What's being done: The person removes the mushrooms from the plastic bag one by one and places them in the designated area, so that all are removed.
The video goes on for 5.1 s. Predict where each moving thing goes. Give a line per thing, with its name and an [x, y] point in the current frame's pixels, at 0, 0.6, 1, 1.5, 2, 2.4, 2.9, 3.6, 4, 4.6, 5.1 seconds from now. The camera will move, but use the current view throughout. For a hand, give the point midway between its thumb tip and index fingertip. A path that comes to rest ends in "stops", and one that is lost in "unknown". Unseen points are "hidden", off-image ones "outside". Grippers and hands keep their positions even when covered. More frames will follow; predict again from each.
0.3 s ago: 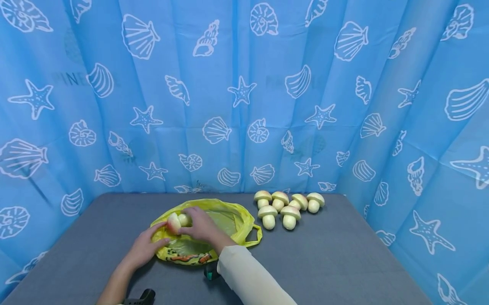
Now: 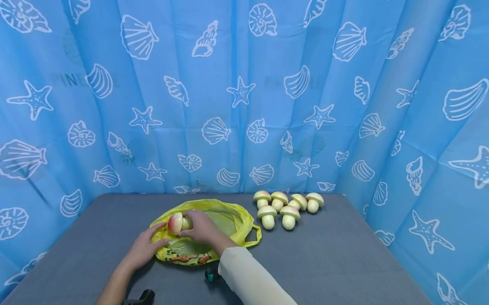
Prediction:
toy mushroom with red-tipped cap: [179, 224] [181, 224] [189, 223] [188, 227] [189, 231] [200, 223] [222, 207] [251, 204] [267, 201] [287, 197] [303, 195]
right hand: [185, 225] [190, 223] [196, 222] [194, 221] [194, 229] [204, 222] [225, 208] [255, 204] [273, 200] [292, 195] [309, 195]

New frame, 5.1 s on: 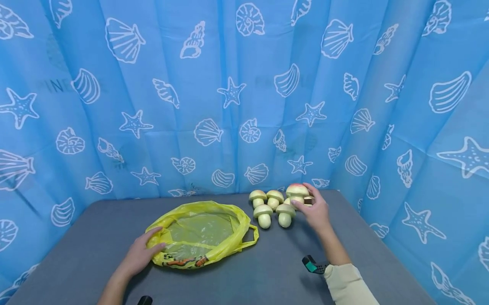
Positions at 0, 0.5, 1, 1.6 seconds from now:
toy mushroom with red-tipped cap: [297, 193] [305, 203] [308, 213] [305, 216]
right hand: [303, 192] [312, 200] [314, 209] [314, 214]

